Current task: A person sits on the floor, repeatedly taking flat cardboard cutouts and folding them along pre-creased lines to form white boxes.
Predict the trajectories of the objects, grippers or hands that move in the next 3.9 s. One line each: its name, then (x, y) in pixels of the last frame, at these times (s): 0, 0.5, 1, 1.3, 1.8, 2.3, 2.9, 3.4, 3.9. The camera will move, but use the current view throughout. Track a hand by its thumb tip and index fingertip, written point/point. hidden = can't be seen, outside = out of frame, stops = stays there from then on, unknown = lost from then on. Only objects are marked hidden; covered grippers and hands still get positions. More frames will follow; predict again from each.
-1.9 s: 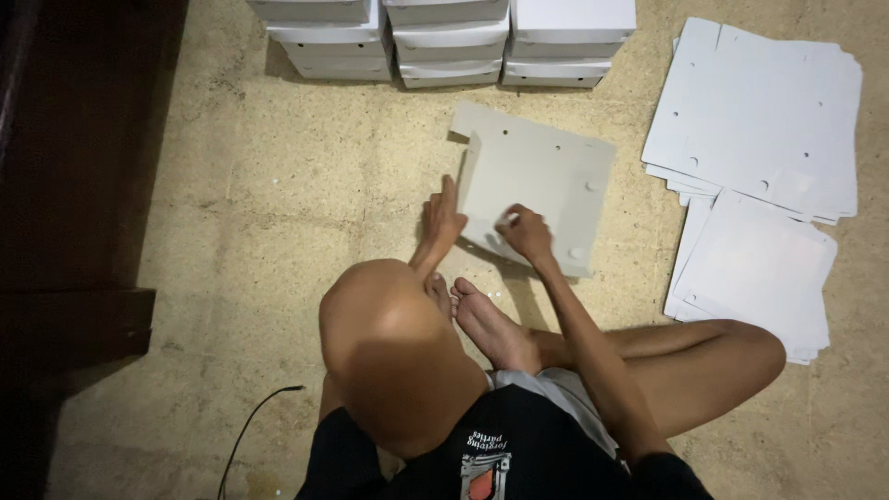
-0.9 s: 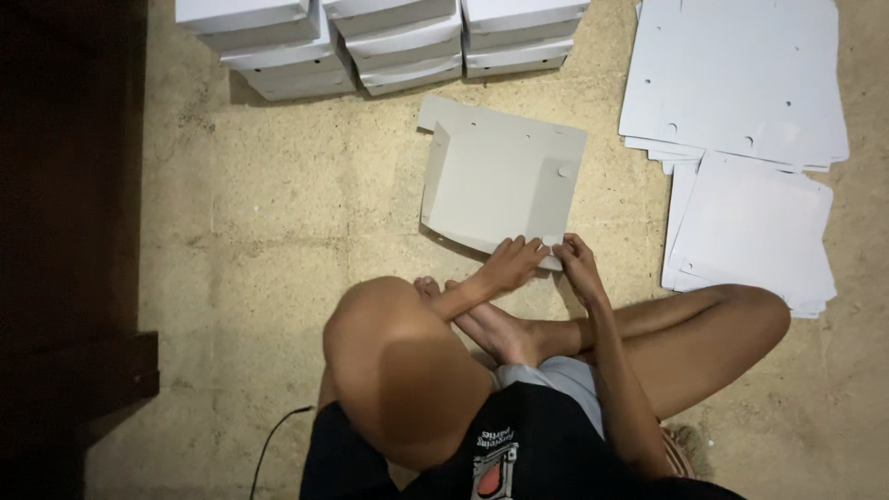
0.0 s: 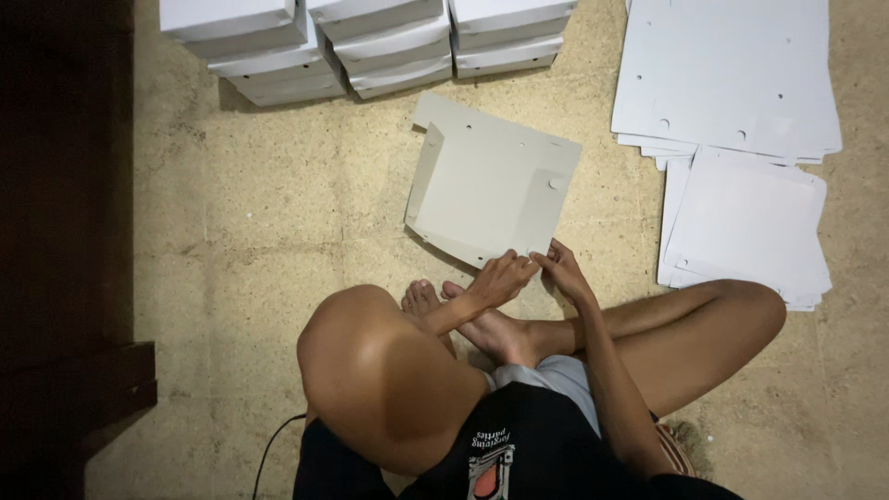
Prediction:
large grey-and-white cardboard box base: (489, 186) (489, 186) (480, 175) (469, 173) (471, 171) (474, 177) (484, 184) (491, 186) (497, 186)
left hand: (525, 279)/(535, 266) (522, 241)/(517, 228) (534, 221)/(516, 218) (510, 204)/(507, 203) (513, 209)/(510, 210) (512, 220)/(515, 218) (509, 240)/(516, 236) (509, 254)/(519, 248) (503, 269)/(509, 260)
right hand: (530, 256)/(531, 237) (528, 249)/(532, 241) (524, 229)/(537, 220) (519, 221)/(530, 207) (514, 225)/(527, 212) (516, 229)/(527, 219) (518, 251)/(524, 245) (517, 253)/(518, 251) (507, 259)/(508, 256)

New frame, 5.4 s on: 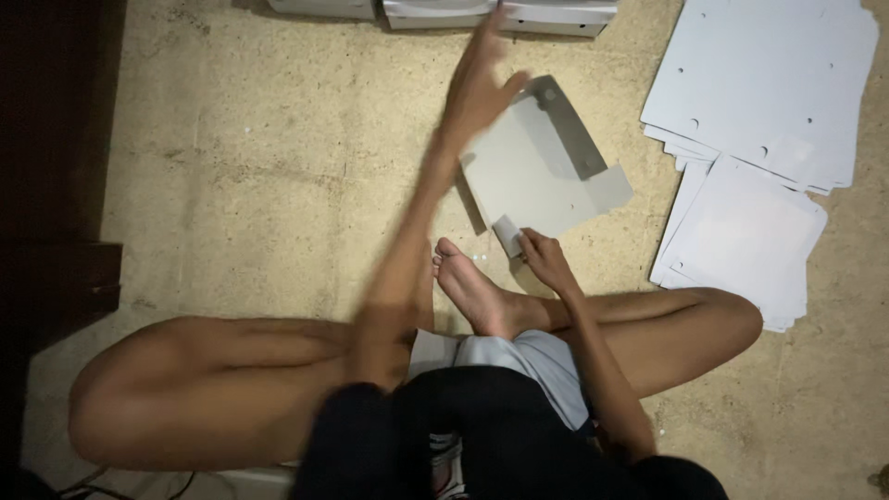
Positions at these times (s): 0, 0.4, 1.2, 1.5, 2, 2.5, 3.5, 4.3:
large grey-and-white cardboard box base: (535, 167) (535, 160) (537, 162) (536, 159) (539, 159) (543, 159) (524, 177) (523, 187)
left hand: (531, 81)/(504, 27) (484, 193)/(475, 183) (482, 201)/(464, 188) (484, 201)/(460, 189) (490, 201)/(472, 192) (498, 204)/(484, 197) (533, 220)/(526, 185) (562, 259)/(565, 251)
right hand: (518, 237)/(517, 249) (492, 191)/(499, 200) (492, 193)/(492, 190) (490, 190)/(491, 190) (491, 189)/(493, 189) (493, 196)/(491, 188) (558, 232)/(581, 204) (570, 226)/(574, 196)

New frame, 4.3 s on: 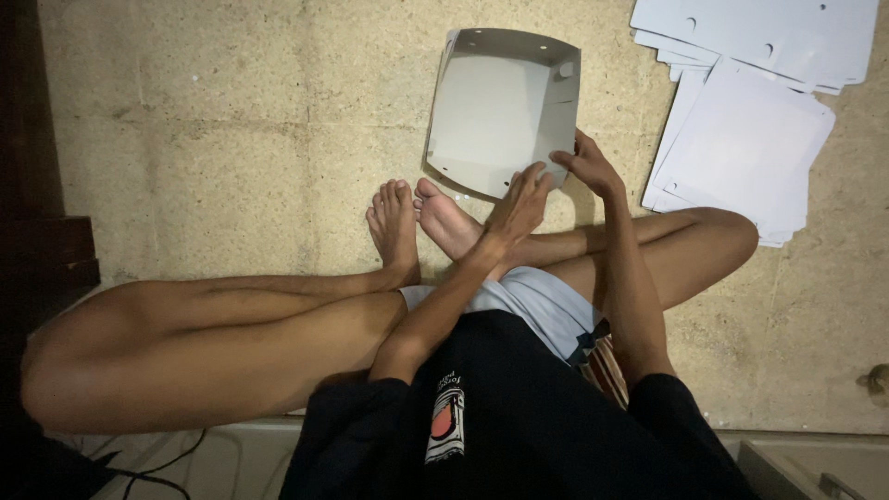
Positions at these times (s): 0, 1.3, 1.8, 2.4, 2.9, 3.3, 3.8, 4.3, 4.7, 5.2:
large grey-and-white cardboard box base: (501, 114) (504, 102) (501, 98) (496, 93) (499, 93) (496, 101) (492, 104) (486, 114) stops
left hand: (546, 190)/(549, 181) (532, 181)/(542, 169) (538, 181)/(540, 176) (538, 146)/(531, 129) (545, 151)/(530, 138) (543, 156)/(533, 152) (542, 152)/(535, 148) (543, 157)/(535, 154) (541, 160)/(542, 148) (543, 163)/(543, 150)
right hand: (554, 155)/(558, 120) (543, 159)/(545, 126) (536, 153)/(548, 122) (543, 153)/(557, 143) (536, 156)/(548, 146) (540, 159)/(552, 149) stops

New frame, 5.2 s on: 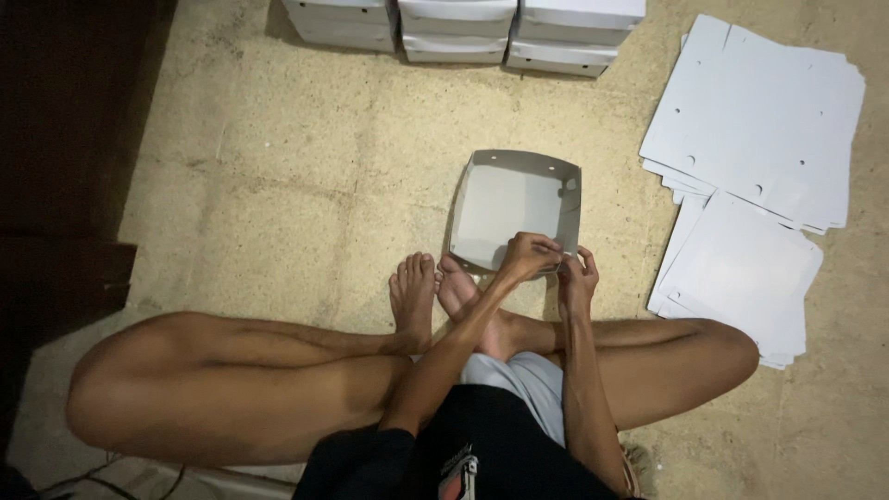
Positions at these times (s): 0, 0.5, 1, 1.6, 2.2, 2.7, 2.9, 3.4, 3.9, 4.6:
large grey-and-white cardboard box base: (515, 211) (513, 207) (506, 194) (505, 196) (511, 201) (514, 214) (517, 214) (543, 210) (491, 151) (394, 110)
left hand: (559, 256)/(560, 245) (556, 245)/(559, 241) (561, 234)/(560, 223) (556, 244)/(558, 231) (558, 253)/(550, 219) (444, 262)/(428, 229) (472, 218)/(453, 186) (475, 223)/(471, 210) (410, 134)/(405, 117) (344, 184)/(350, 160)
right hand: (562, 255)/(572, 247) (562, 252)/(570, 244) (557, 236)/(565, 220) (559, 235)/(557, 227) (560, 245)/(565, 241) (579, 241)/(577, 233) (589, 232)/(586, 221) (558, 247)/(593, 246) (519, 202)/(540, 184) (438, 142)/(449, 130)

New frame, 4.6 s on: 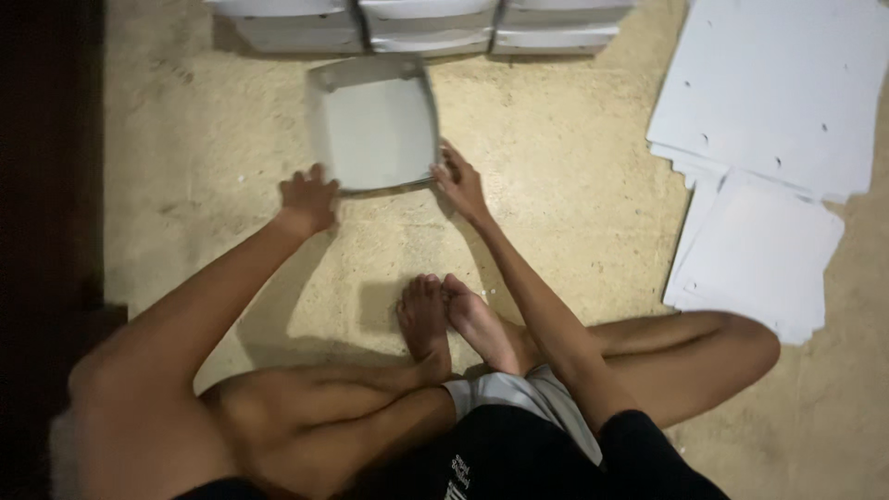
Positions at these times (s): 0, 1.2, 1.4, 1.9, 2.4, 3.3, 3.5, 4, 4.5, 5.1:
large grey-and-white cardboard box base: (374, 125) (352, 130) stops
small grey-and-white cardboard lid: (763, 250) (757, 255) (768, 256) (784, 254) outside (543, 233) (535, 237) (506, 223) stops
left hand: (331, 214)/(333, 185) (704, 251)/(687, 212) (709, 258)/(698, 214) (720, 272)/(710, 240) outside/(860, 196) (489, 195)/(492, 156) (487, 188)/(509, 155) (517, 156)/(541, 152) (540, 165)/(540, 164) (536, 163)/(535, 156)
right hand: (429, 164)/(438, 145) (760, 258)/(814, 279) (768, 259)/(818, 281) (826, 273)/(840, 275) (868, 247)/(883, 232) (587, 258)/(595, 255) (583, 250)/(604, 240) (552, 160)/(550, 158) (546, 157)/(541, 157) (544, 155)/(551, 156)

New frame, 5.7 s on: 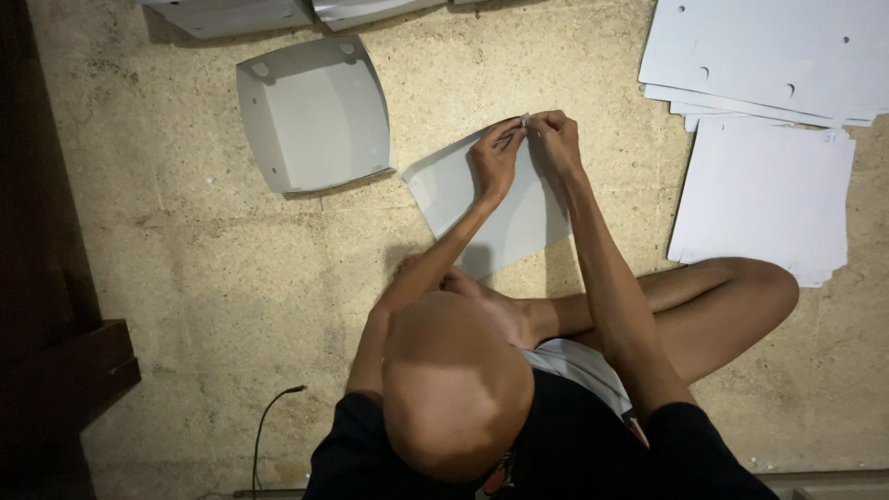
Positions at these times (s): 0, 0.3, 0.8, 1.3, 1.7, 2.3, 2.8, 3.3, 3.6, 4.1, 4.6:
small grey-and-white cardboard lid: (490, 197) (492, 193) (494, 198) (526, 190) (538, 184) (534, 193) stops
left hand: (523, 131)/(521, 119) (527, 127)/(527, 114) (532, 126)/(536, 115) (495, 163)/(471, 146) (464, 171)/(448, 152) (458, 162)/(459, 154) (463, 161)/(466, 159) (463, 162)/(467, 163) stops
right hand: (527, 121)/(525, 123) (527, 116)/(525, 122) (536, 125)/(536, 122) (569, 118)/(575, 116) (502, 145)/(498, 116) (475, 155)/(477, 144) (474, 159)/(474, 157) (473, 164)/(473, 160) (472, 162)/(470, 154) stops

